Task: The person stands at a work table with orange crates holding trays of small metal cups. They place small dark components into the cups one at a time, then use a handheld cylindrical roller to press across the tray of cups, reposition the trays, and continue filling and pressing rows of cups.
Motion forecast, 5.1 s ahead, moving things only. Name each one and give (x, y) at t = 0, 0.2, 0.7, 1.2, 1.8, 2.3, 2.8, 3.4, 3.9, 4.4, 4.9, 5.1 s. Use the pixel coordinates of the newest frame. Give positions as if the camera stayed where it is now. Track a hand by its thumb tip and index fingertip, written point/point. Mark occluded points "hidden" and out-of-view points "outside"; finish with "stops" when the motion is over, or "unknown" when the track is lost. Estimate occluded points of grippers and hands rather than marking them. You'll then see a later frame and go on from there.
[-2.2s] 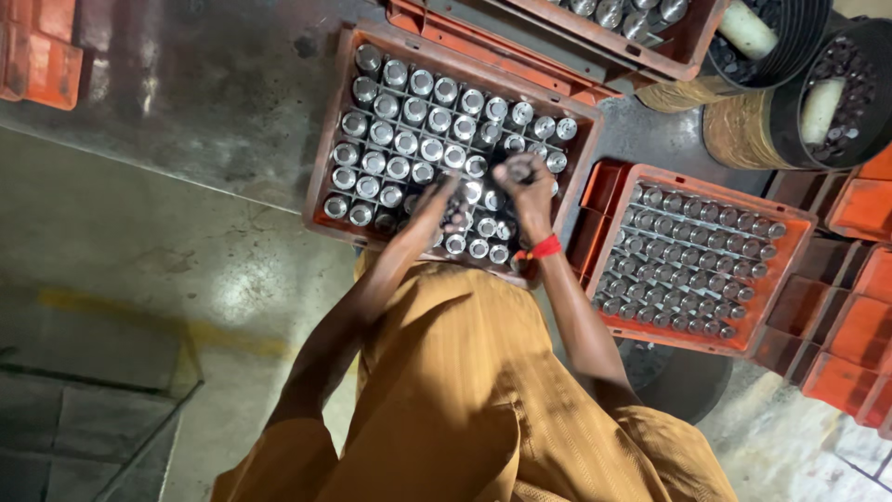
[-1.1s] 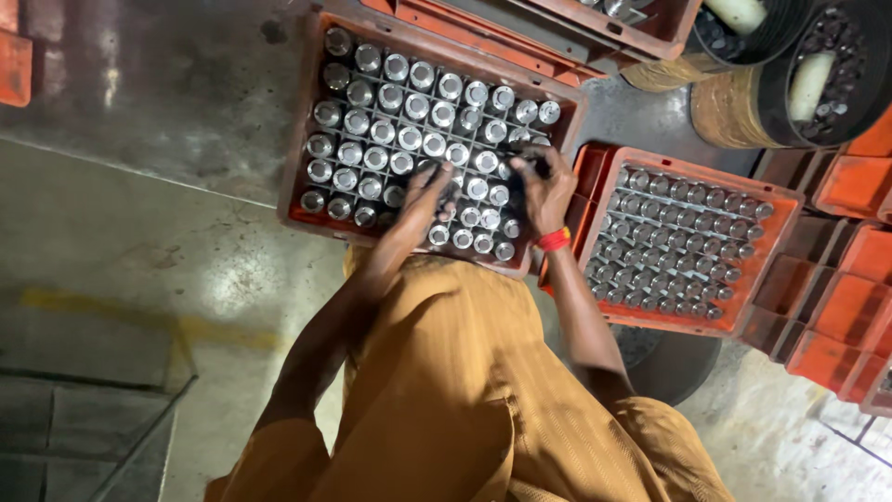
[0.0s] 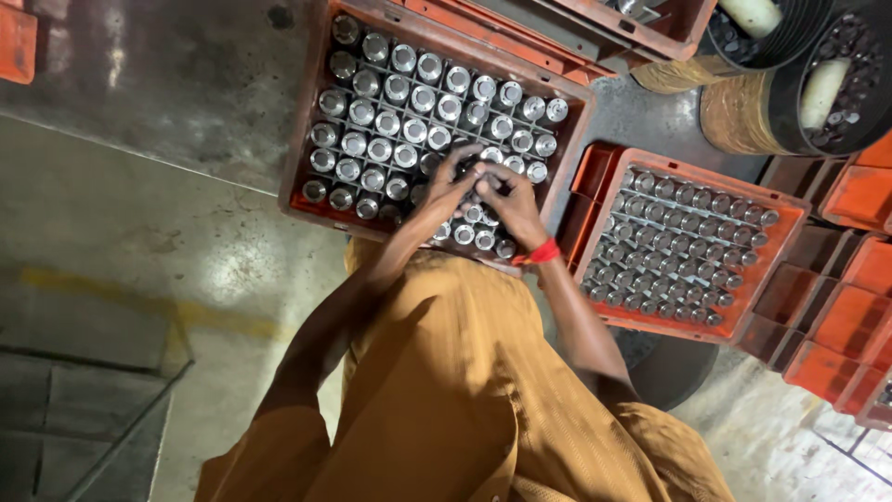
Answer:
off-white cylindrical roller: (821, 93) (821, 93) (821, 93) (821, 93) (821, 93) (821, 93) (821, 93) (821, 93) (821, 93) (821, 93) (786, 151) (620, 183)
handful of small dark components: (466, 173) (450, 181) (437, 182) (454, 199) (452, 189) (439, 196) (449, 186) (677, 157) (858, 93) hidden hidden hidden
left hand: (476, 168)/(477, 155) (450, 154)/(464, 162) (436, 151)/(449, 157) (454, 169)/(468, 184) (466, 176)/(476, 165) (448, 171)/(456, 175) (450, 166)/(462, 169) (420, 142)/(400, 115) (310, 98)/(296, 93) (314, 96)/(293, 90) (329, 98)/(316, 93) (336, 98)/(320, 86)
right hand: (481, 179)/(478, 166) (515, 145)/(524, 134) (540, 97)/(546, 93) (529, 164)/(538, 149) (531, 161)/(531, 153) (557, 114)/(572, 108) (553, 147)/(536, 147) (712, 142)/(710, 134) outside (798, 90)/(845, 95) (811, 171)/(836, 138) (652, 194)/(657, 169)

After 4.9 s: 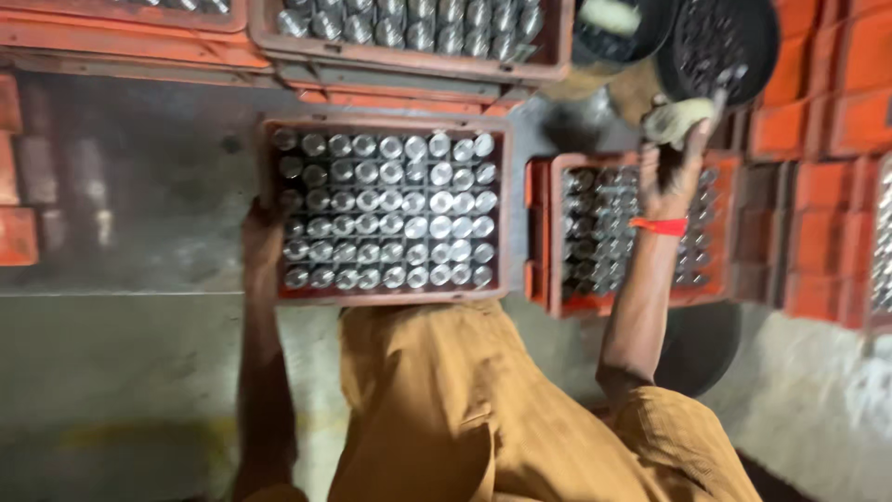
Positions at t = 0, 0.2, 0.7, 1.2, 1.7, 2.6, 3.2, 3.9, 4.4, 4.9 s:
off-white cylindrical roller: (679, 120) (556, 189) (521, 260) (497, 277) (482, 281) (496, 260) (478, 229) (524, 182) (490, 163) (474, 151)
left hand: (288, 196)/(277, 195) (294, 194)/(278, 189) (284, 216)/(257, 209) (253, 237)/(244, 231) (244, 238)/(243, 238) (243, 239)/(243, 236) (244, 239)/(243, 238) (248, 241)/(241, 233) (247, 240)/(248, 234) (249, 239)/(249, 235)
right hand: (705, 130)/(717, 97) (584, 190)/(583, 167) (515, 257)/(562, 232) (490, 283)/(514, 257) (481, 280)/(497, 262) (493, 259)/(507, 237) (466, 232)/(476, 204) (509, 193)/(531, 168) (481, 163)/(496, 132) (472, 141)/(495, 109)

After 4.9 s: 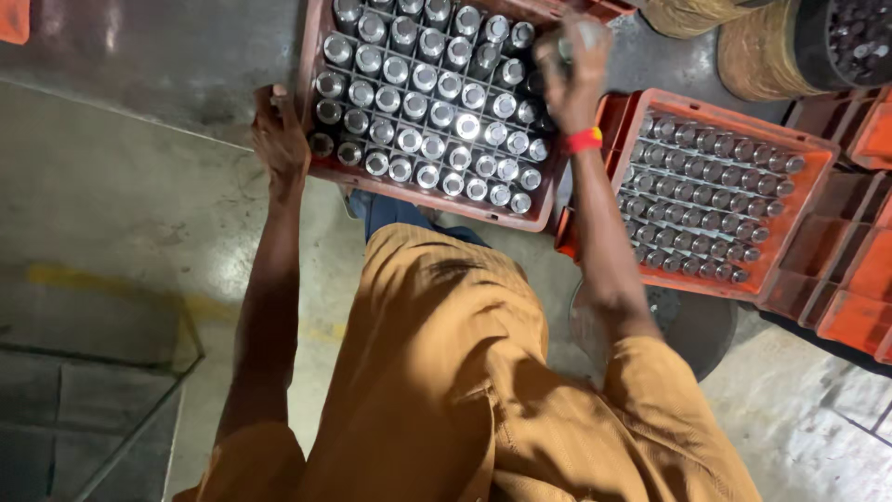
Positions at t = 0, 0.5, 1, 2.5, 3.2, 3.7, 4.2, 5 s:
off-white cylindrical roller: (564, 49) (643, 39) (598, 31) (524, 17) (541, 91) (497, 129) (494, 94) (526, 148)
right hand: (566, 36)/(607, 1) (626, 32)/(681, 1) (582, 25)/outside outside (521, 95)/(554, 68) (486, 132)/(505, 101) (490, 98)/(515, 68) (507, 151)/(535, 130)

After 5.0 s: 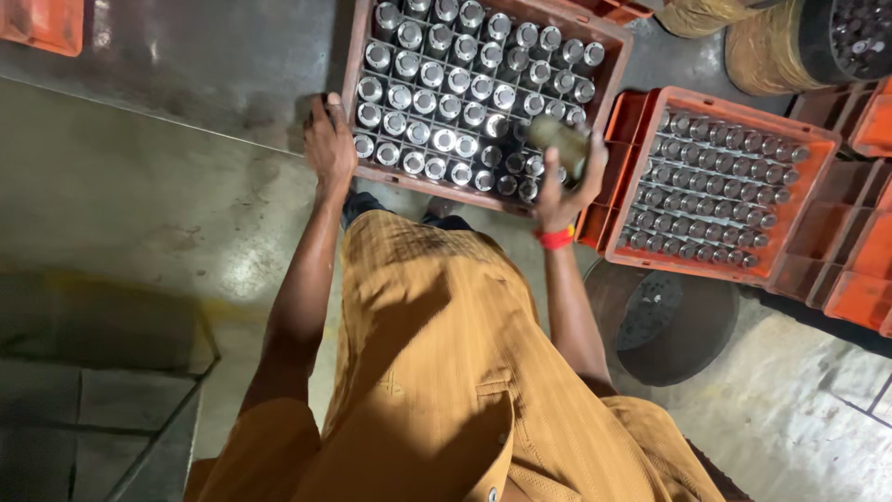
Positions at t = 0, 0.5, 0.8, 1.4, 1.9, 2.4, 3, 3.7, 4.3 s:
off-white cylindrical roller: (560, 144) (536, 169) (532, 180) (533, 149) (478, 151) (469, 145) (495, 139) (497, 106) (515, 76)
right hand: (542, 147)/(570, 127) (522, 178)/(545, 158) (513, 189)/(535, 171) (515, 162)/(543, 137) (470, 156)/(482, 129) (458, 162)/(472, 134) (479, 148)/(503, 121) (486, 112)/(503, 80) (501, 77)/(525, 42)

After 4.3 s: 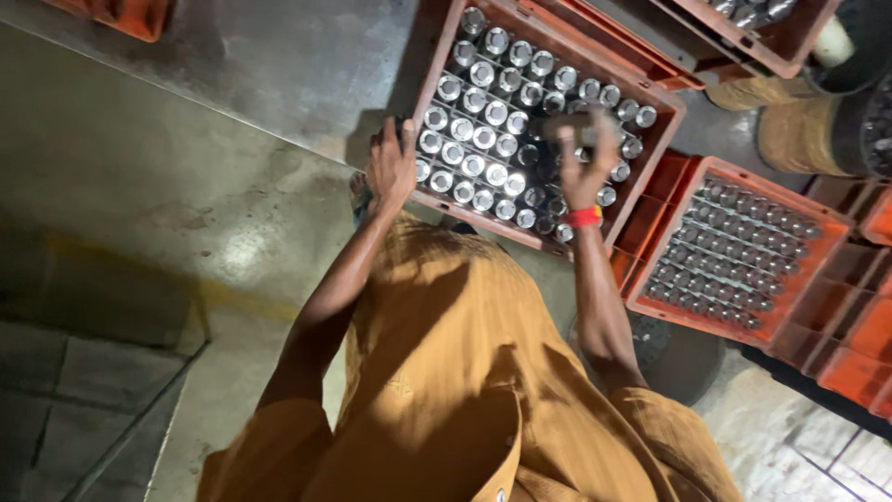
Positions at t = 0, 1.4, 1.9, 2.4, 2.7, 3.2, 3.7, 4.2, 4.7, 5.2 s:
off-white cylindrical roller: (578, 130) (609, 69) (570, 19) (500, 72) (532, 75) (556, 38) (536, 90) (496, 98) (504, 139) (509, 159)
right hand: (565, 128)/(595, 101) (610, 54)/(657, 25) (549, 7)/outside (482, 67)/(497, 28) (526, 60)/(559, 18) (547, 27)/outside (513, 92)/(544, 61) (479, 97)/(499, 62) (504, 138)/(530, 116) (486, 166)/(509, 144)

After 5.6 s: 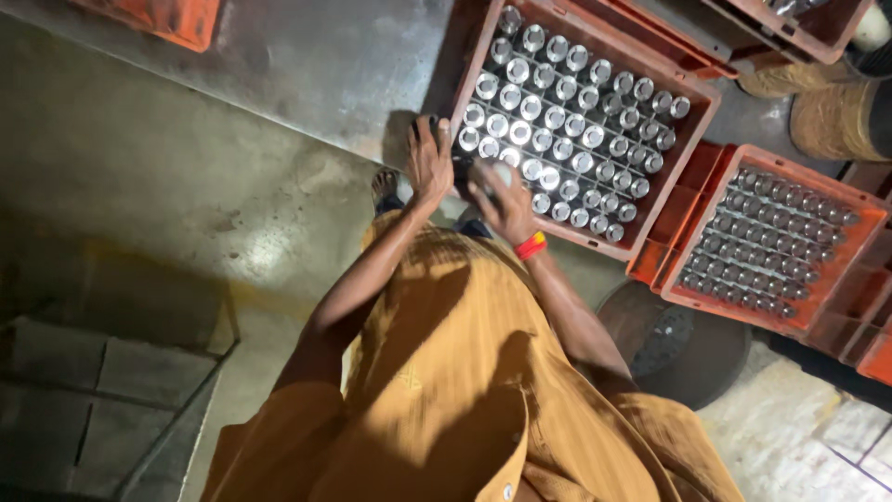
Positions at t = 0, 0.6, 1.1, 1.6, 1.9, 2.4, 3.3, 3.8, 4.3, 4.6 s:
off-white cylindrical roller: (486, 179) (515, 192) (483, 170) (503, 152) (518, 124) (493, 117) (519, 73) (521, 39) outside (581, 9)
left hand: (446, 121)/(433, 117) (447, 119)/(437, 118) (422, 110)/(406, 114) (428, 117)/(418, 117) (430, 115)/(422, 115) stops
right hand: (477, 190)/(486, 166) (507, 205)/(519, 184) (483, 181)/(499, 162) (486, 169)/(502, 148) (505, 137)/(531, 108) (486, 119)/(503, 94) (512, 67)/(536, 35) (520, 10)/outside outside outside

